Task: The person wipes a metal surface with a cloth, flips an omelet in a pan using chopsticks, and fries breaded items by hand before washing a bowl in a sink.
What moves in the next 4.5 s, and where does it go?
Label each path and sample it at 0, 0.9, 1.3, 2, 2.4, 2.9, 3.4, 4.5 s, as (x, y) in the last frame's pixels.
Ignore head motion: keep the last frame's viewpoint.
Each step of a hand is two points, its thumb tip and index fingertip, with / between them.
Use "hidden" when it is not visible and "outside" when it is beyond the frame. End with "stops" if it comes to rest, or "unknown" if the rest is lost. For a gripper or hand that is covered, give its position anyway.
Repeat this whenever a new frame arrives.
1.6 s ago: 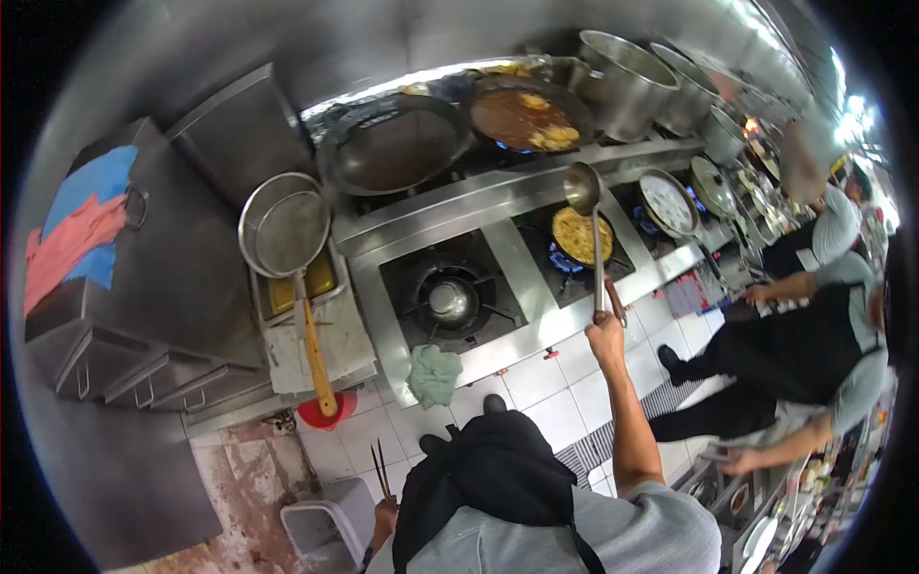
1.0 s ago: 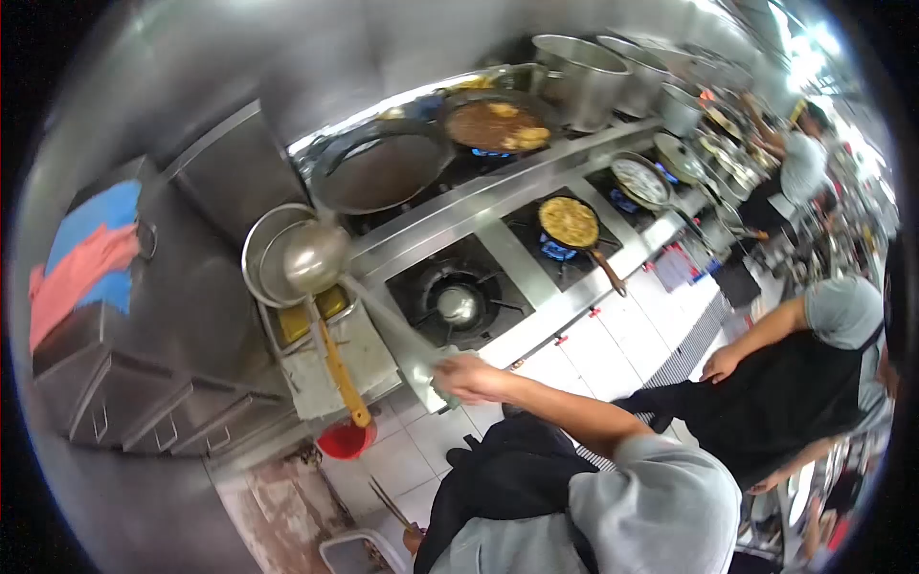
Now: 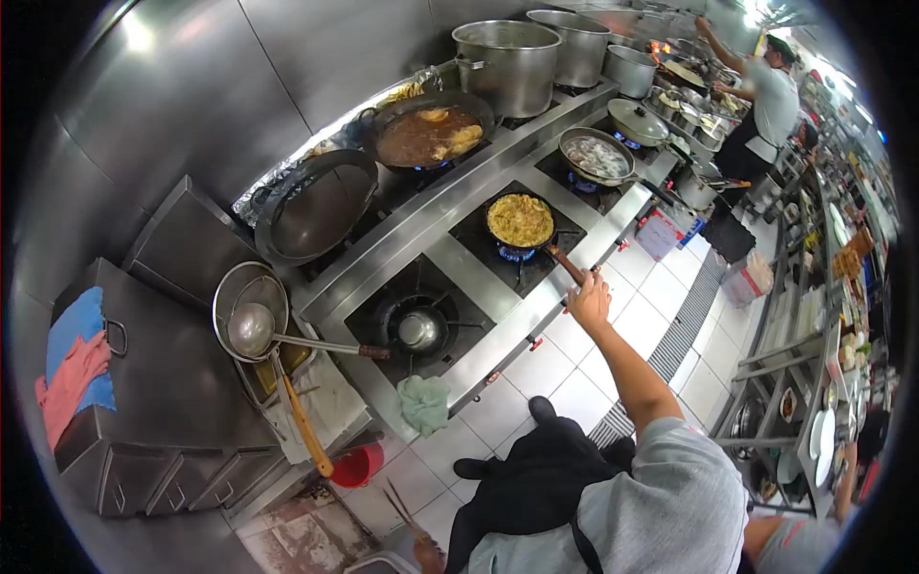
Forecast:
long wooden chopstick: (404, 505) (408, 453) (382, 440) (340, 419) (380, 355) (406, 358) (474, 288) (488, 287)
long wooden chopstick: (398, 511) (400, 464) (380, 447) (339, 424) (378, 358) (403, 362) (471, 293) (476, 306)
left hand: (426, 534)/(429, 537) (455, 480)/(448, 475) (427, 471)/(424, 465) (379, 461)/(378, 455) (413, 398)/(417, 394) (438, 411)/(431, 401) (317, 439)/(296, 430) (294, 403)/(276, 401)
right hand: (573, 290)/(586, 270) (560, 269)/(562, 266) (503, 358)/(497, 343) (356, 408)/(350, 395) (426, 421)/(427, 425) (448, 409)/(449, 410) (508, 333)/(515, 328) (309, 453)/(310, 466)

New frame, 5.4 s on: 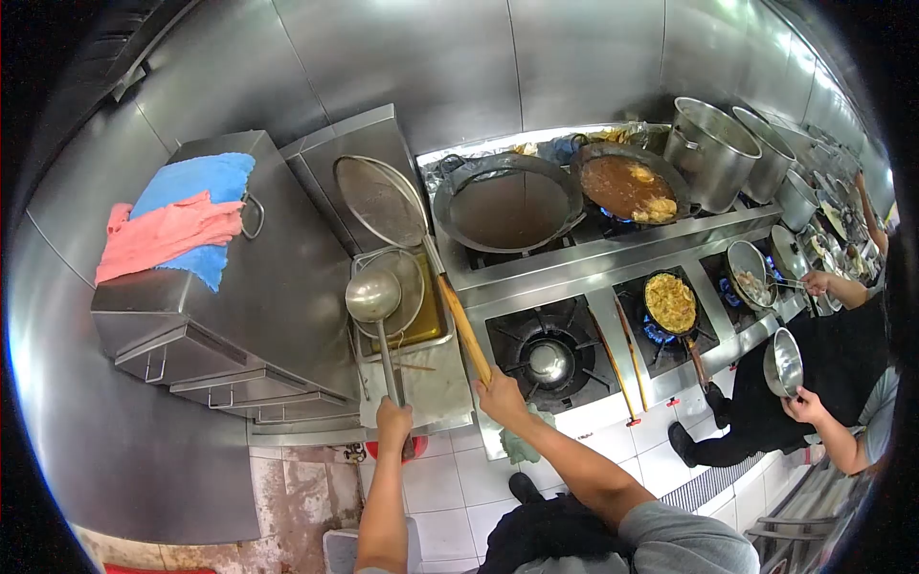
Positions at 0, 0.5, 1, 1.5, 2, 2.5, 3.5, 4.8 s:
long metal ladle: (378, 317) (388, 305) (386, 306) (373, 337) (381, 316) (384, 311) (402, 301) (402, 301)
mesh strainer with wooden handle: (392, 212) (403, 277) (401, 273) (397, 243) (403, 287) stops
left hand: (404, 406)/(396, 406) (405, 382)/(391, 369) (403, 397)/(385, 390) (404, 446)/(392, 434) (409, 410)/(391, 399) (402, 402)/(385, 387) (484, 555)/(484, 560) outside/(522, 571)
right hand: (479, 381)/(487, 377) (455, 430)/(461, 435) (459, 434)/(466, 438) (463, 415)/(467, 415) (454, 428)/(456, 430) (447, 428)/(451, 437) (691, 373)/(704, 369) (691, 378)/(694, 373)

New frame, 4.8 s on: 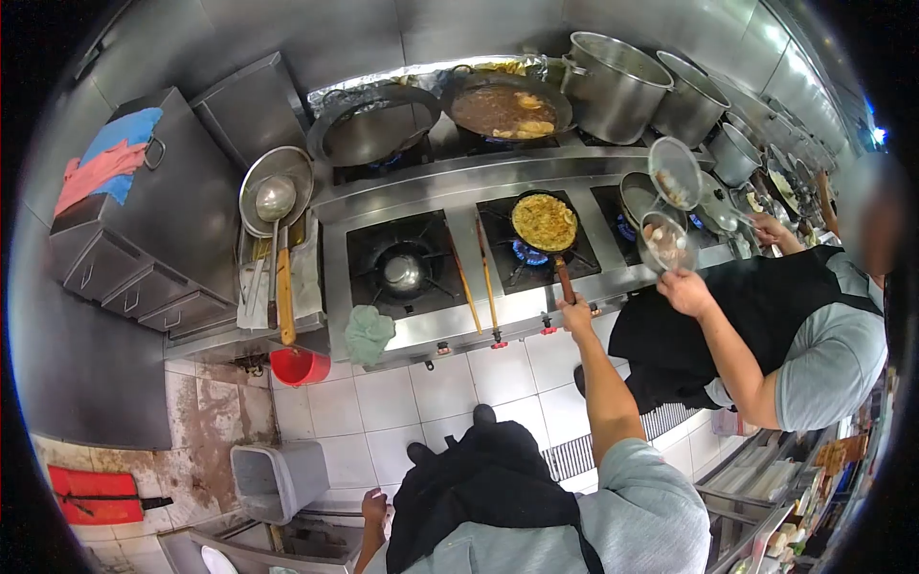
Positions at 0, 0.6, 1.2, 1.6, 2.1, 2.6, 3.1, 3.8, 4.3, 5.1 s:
long wooden chopstick: (487, 274) (487, 274) (487, 270) (490, 256) (559, 107) (539, 95) (549, 93) (532, 127) (541, 105) (532, 108)
left hand: (385, 497)/(379, 488) (349, 498)/(349, 491) (333, 492)/(333, 485) (352, 491)/(350, 486) (350, 443)/(346, 438) (367, 468)/(369, 467) (349, 456)/(354, 456) (345, 451)/(343, 445) (359, 462)/(358, 461) (363, 458)/(360, 451)
right hand: (558, 302)/(565, 298) (523, 398)/(530, 400) (488, 325)/(498, 319) (498, 307)/(509, 302) (584, 114)/(586, 118) (555, 100)/(558, 104) (575, 101)/(581, 101) (558, 118)/(561, 118) (560, 108)/(565, 108) (553, 108)/(558, 107)

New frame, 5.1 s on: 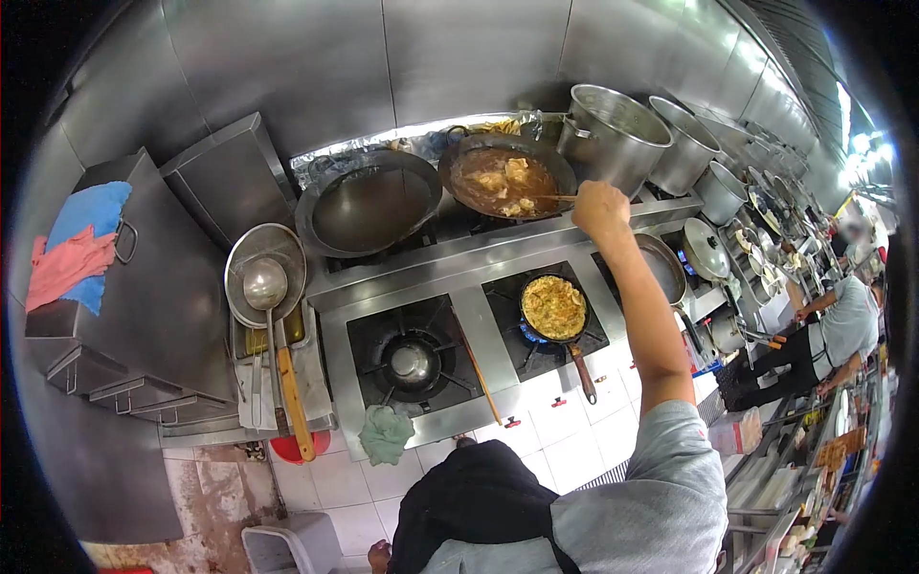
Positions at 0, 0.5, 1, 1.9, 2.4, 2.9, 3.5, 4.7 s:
long wooden chopstick: (554, 198) (516, 194) (534, 271) (487, 365) (482, 374) stops
left hand: (387, 539)/(382, 532) (368, 538)/(361, 531) (366, 534)/(370, 530) unknown
right hand: (584, 207)/(587, 203) (535, 213)/(540, 212) (538, 332)/(545, 333) (511, 413)/(516, 402) unknown

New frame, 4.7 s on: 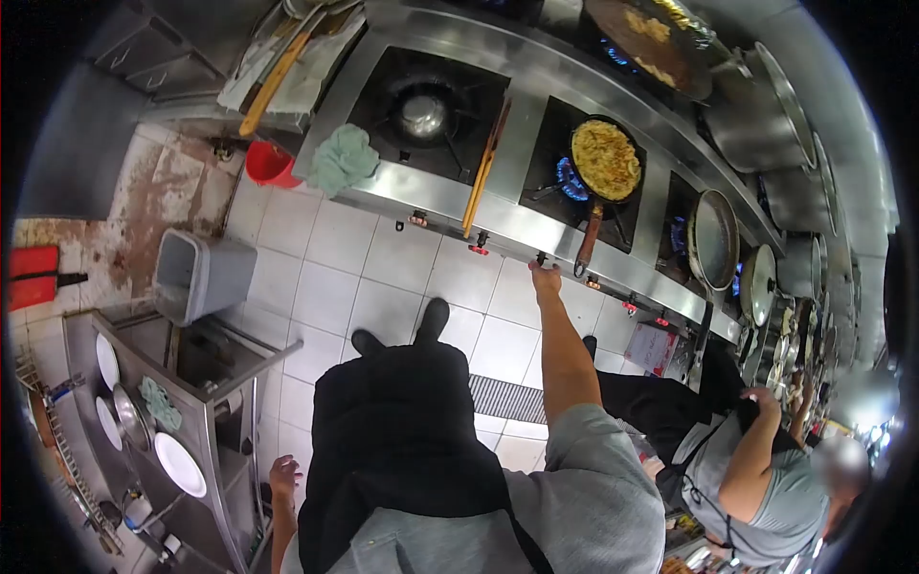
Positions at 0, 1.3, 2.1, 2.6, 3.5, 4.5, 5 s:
metal bowl of breaded pieces: hidden hidden outside outside outside outside (418, 481)
left hand: (291, 461)/(290, 455) (306, 453)/(305, 446) (332, 533)/(336, 529) (394, 518)/(408, 513) outside (457, 571)/(465, 569) (392, 457)/(390, 451)
right hand: (531, 260)/(550, 266) (595, 284)/(576, 276) (342, 375)/(345, 371) (195, 513)/(196, 509) (199, 496)/(202, 495) outside outside

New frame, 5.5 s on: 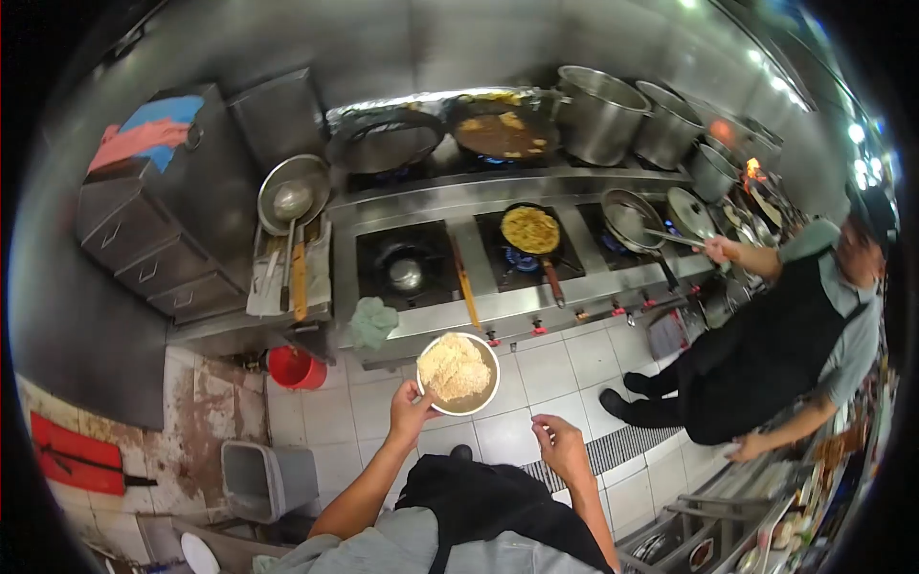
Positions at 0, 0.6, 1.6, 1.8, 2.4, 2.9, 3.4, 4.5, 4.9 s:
metal bowl of breaded pieces: (458, 373) (378, 303) (351, 205) (345, 198) (343, 192) (324, 225) (354, 212) (393, 223) (386, 229)
breaded cutlet piece: hidden (370, 290) (348, 192) (350, 188) (358, 136) (388, 158) stops
left hand: (434, 392)/(426, 392) (370, 331)/(365, 334) (345, 230)/(339, 232) (340, 222)/(334, 225) (336, 216)/(331, 217) (316, 252)/(310, 256) (342, 240)/(337, 241) (362, 230)/(364, 227) (354, 238)/(356, 233)
right hand: (538, 428)/(539, 421) (388, 287)/(383, 277) (352, 185)/(355, 176) (351, 183)/(357, 177) (357, 131)/(366, 125) (391, 148)/(398, 144) (368, 210)/(368, 205) (537, 326)/(545, 326) (538, 326)/(545, 325)

